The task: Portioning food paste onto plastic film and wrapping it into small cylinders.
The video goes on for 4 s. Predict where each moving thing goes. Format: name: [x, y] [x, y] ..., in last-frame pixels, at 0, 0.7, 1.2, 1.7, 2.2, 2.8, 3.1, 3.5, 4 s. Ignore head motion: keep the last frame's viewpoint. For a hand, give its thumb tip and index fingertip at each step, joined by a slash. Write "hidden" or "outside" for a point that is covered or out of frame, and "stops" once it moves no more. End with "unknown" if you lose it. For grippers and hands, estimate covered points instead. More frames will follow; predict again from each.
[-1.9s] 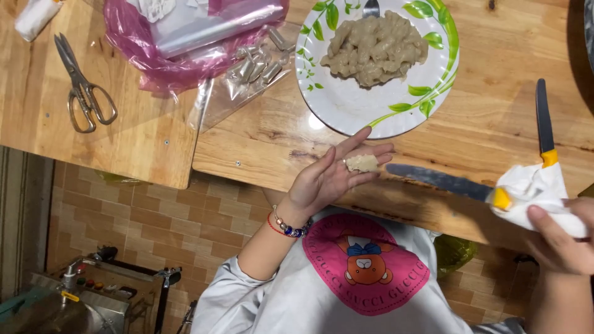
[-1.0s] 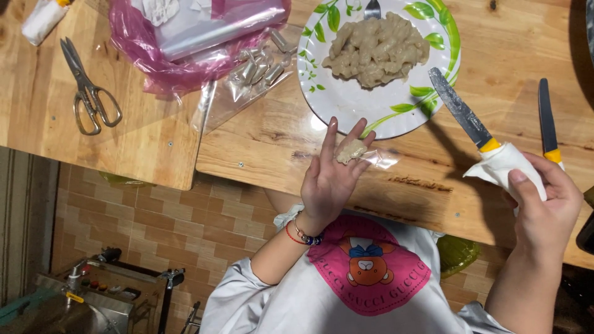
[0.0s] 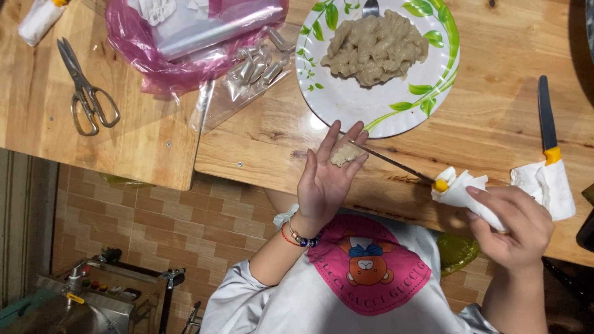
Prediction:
yellow-handled knife wrapped in tissue: [436, 184] [422, 186] [412, 200] [424, 194] [420, 198] [459, 214] [468, 228] [455, 222] [533, 169]
clear plastic film with a dab of paste: [345, 153] [340, 148] [342, 143] [355, 141] [363, 153] [369, 202] [369, 212] [369, 211] [349, 182]
left hand: [309, 147]/[340, 121] [304, 147]/[330, 116] [304, 149]/[320, 111] [306, 150]/[329, 115] [314, 151]/[352, 116] [356, 153]/[399, 183] [371, 167]/[406, 198] [373, 172]/[403, 199] [331, 142]/[376, 165]
right hand: [472, 207]/[478, 189] [452, 212]/[457, 195] [442, 223]/[448, 207] [458, 214]/[461, 202] [454, 217]/[459, 204] [503, 237]/[503, 212] [524, 237]/[508, 225] [516, 237]/[494, 217] [553, 195]/[553, 180]

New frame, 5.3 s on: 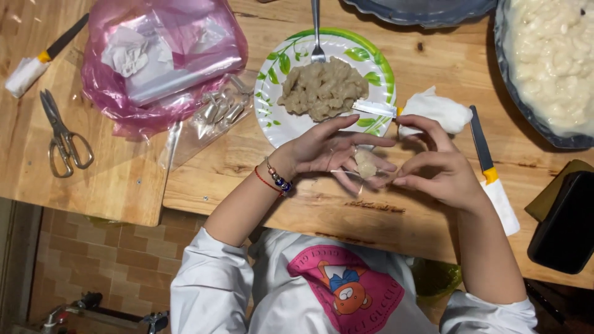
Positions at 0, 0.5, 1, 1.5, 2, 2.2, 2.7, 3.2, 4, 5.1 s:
yellow-handled knife wrapped in tissue: [401, 111] [401, 111] [401, 111] [401, 111] [401, 111] [428, 84] [428, 88] [494, 89] [481, 101] [480, 106]
clear plastic film with a dab of paste: [366, 165] [380, 167] [412, 129] [414, 117] [401, 116] [389, 99] [317, 48] [364, 82] [373, 81] [384, 112]
left hand: [355, 113]/[394, 145] [374, 110]/[407, 161] [399, 159]/[411, 102] [383, 101]/[410, 92] [370, 86]/[403, 87] [353, 72]/[385, 67] [272, 35]/[297, 11] [331, 62]/[361, 52] [331, 62]/[363, 58] [352, 79]/[387, 89]
right hand: [399, 186]/[403, 176] [402, 167]/[404, 163] [443, 126]/[451, 128] [446, 125]/[459, 127] [434, 151]/[443, 128] [438, 106]/[464, 72] [437, 110]/[464, 97] [532, 120]/[548, 91] [519, 128]/[519, 104] [506, 123]/[509, 108]

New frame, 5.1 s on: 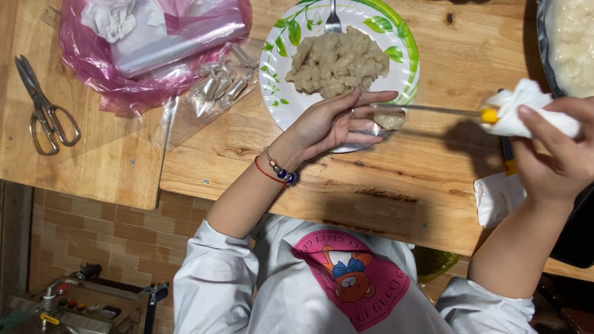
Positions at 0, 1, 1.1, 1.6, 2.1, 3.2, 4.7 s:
yellow-handled knife wrapped in tissue: [486, 115] [508, 122] [503, 122] [508, 119] [470, 120] [437, 96] [437, 96]
clear plastic film with a dab of paste: [389, 119] [384, 108] [385, 110] [373, 95] [335, 52] [400, 127] [409, 125]
left hand: [358, 85]/[392, 95] [346, 75]/[386, 78] [347, 78]/[386, 82] [334, 70]/[373, 69] [286, 49]/[320, 24] [371, 92]/[410, 96] [388, 128]/[410, 94]
right hand: [510, 132]/[513, 117] [539, 135]/[548, 126] [530, 134]/[540, 127] [536, 141]/[541, 126] [492, 137]/[517, 121] [415, 157]/[430, 147] [440, 132]/[447, 130]

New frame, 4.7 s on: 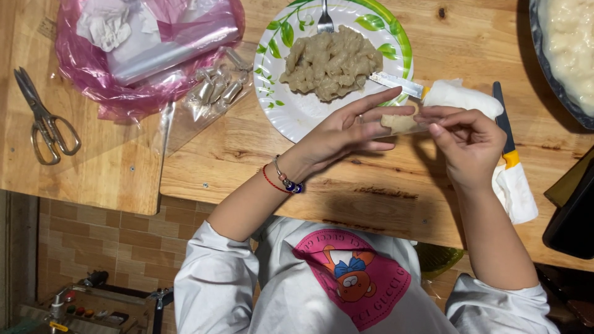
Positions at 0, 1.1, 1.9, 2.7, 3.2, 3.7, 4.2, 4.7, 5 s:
clear plastic film with a dab of paste: [399, 122] [400, 133] [402, 135] [403, 140] [399, 142] [402, 144] stops
left hand: [376, 126]/[398, 91] [388, 132]/[399, 110] [386, 128]/[400, 118] [393, 136]/[404, 132] [391, 135]/[397, 131] [397, 141]/[401, 137] [396, 141]/[397, 137] [394, 142]/[398, 137] [397, 144]/[400, 140]
right hand: [432, 127]/[438, 125] [413, 139]/[417, 120] [420, 128]/[426, 132] [416, 129]/[423, 135] [410, 138]/[412, 138] [413, 137]/[417, 144] [408, 141]/[414, 146] [408, 143]/[409, 140] [410, 145]/[412, 144]

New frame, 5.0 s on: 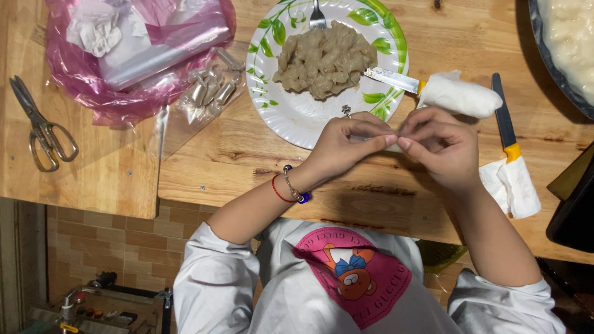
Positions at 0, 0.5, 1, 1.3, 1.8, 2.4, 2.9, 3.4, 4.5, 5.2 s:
clear plastic film with a dab of paste: [394, 146] [396, 148] [394, 147] [393, 147] [395, 143] [396, 141] [395, 141] [389, 140] [392, 135] [401, 131]
left hand: [389, 142]/[393, 138] [389, 142]/[395, 139] [388, 142]/[391, 137] [387, 144]/[391, 138] [390, 144]/[396, 138] [385, 135]/[392, 132] [386, 134]/[396, 132] [389, 144]/[390, 139] [379, 124]/[393, 124] [386, 134]/[394, 122]
right hand: [403, 142]/[405, 142] [408, 147]/[413, 148] [402, 146]/[408, 149] [400, 148]/[401, 142] [403, 145]/[406, 144] [407, 137]/[413, 141] [408, 136]/[409, 138] [402, 143]/[404, 141] [400, 144]/[411, 133] [404, 142]/[417, 131]

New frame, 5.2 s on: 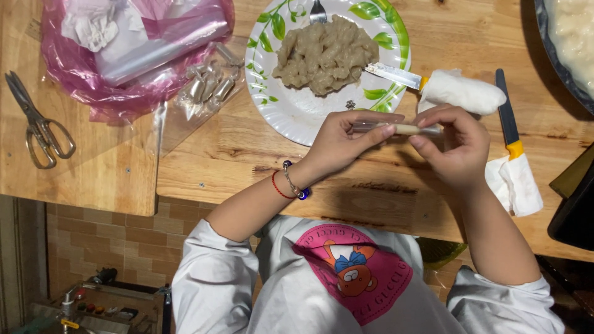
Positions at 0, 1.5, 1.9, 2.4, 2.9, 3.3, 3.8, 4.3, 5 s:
left hand: [389, 131]/[397, 120] [381, 120]/[395, 118] [377, 116]/[394, 118] [380, 119]/[398, 116] [390, 134]/[401, 120] [386, 125]/[396, 120] [384, 124]/[394, 120] [384, 124]/[397, 117] [384, 136]/[397, 130]
right hand: [407, 139]/[421, 129] [412, 128]/[412, 124] [402, 136]/[417, 127] [410, 134]/[421, 125] [415, 132]/[428, 128] [412, 135]/[426, 129] [413, 131]/[409, 127] [425, 127]/[422, 119] [438, 136]/[438, 138]

